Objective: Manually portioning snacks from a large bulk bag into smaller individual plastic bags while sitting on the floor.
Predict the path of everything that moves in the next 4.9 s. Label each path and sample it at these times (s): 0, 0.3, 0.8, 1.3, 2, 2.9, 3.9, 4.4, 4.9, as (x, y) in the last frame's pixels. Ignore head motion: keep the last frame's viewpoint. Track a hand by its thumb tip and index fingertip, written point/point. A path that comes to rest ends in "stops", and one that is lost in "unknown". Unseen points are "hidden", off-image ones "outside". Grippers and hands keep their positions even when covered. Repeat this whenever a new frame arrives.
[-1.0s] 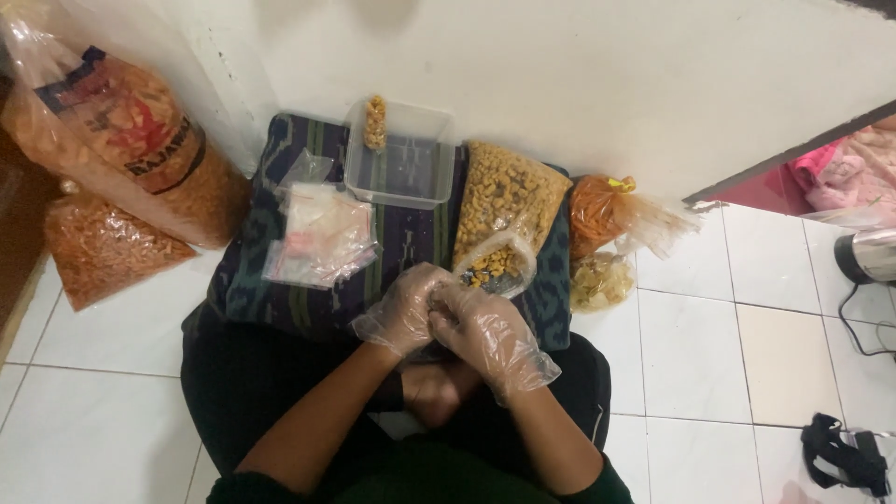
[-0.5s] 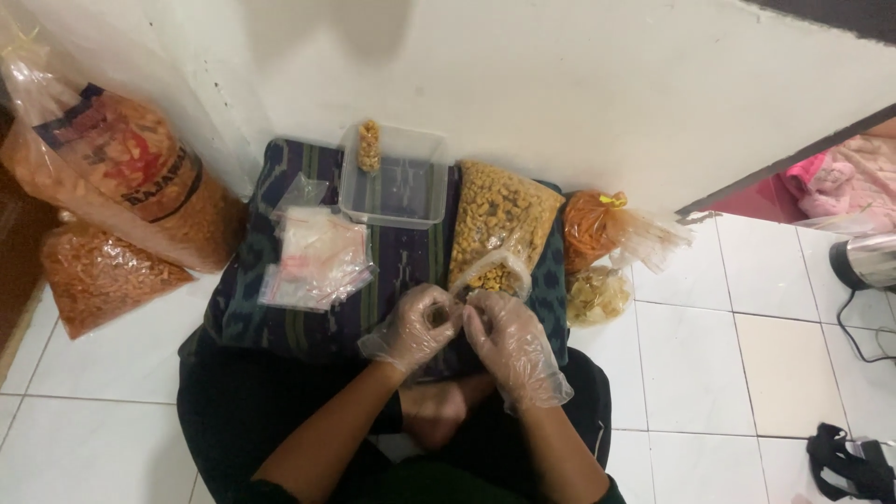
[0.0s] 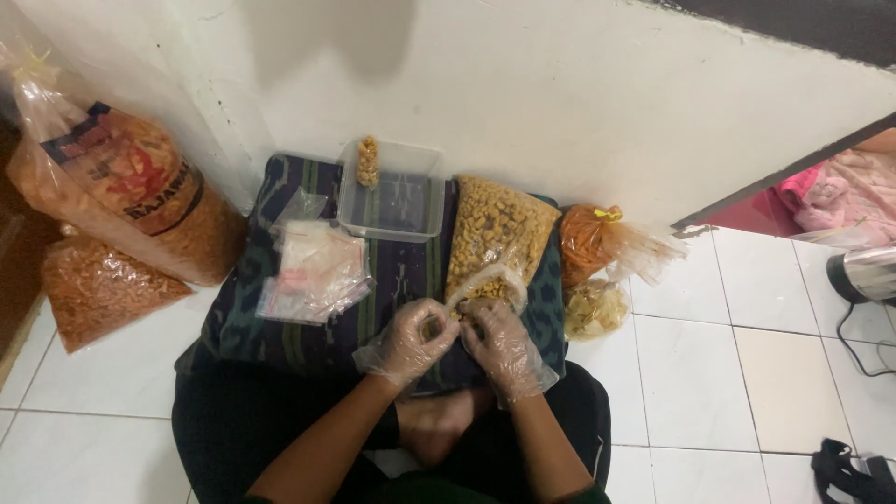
small clear plastic bag: (433, 328) (432, 327) (433, 333) (437, 335) (440, 335) (448, 339) stops
left hand: (461, 324)/(444, 325) (460, 323)/(443, 326) (462, 322)/(441, 338) (465, 335)/(444, 343) (468, 334)/(450, 338) (464, 335)/(443, 346) (461, 340)/(447, 342) (466, 343)/(449, 344) (467, 333)/(449, 343)
right hand: (460, 323)/(461, 308) (468, 318)/(467, 307) (478, 320)/(473, 315) (480, 328)/(469, 311) (467, 321)/(466, 310) (460, 336)/(459, 311) (462, 348)/(459, 341) (457, 346)/(454, 351) (468, 326)/(464, 308)

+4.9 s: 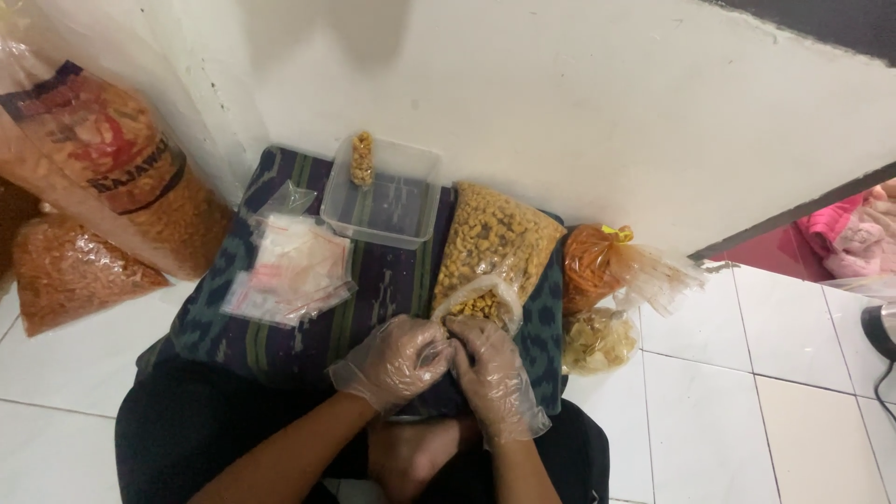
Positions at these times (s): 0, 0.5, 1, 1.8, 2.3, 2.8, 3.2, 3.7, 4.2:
right hand: (452, 341)/(449, 321) (441, 347)/(442, 323) (446, 344)/(449, 328) (448, 322)/(457, 314) (460, 323)/(463, 313) (462, 321)/(459, 309) (450, 321)/(453, 316) (455, 323)/(452, 313) (459, 327)/(455, 319)

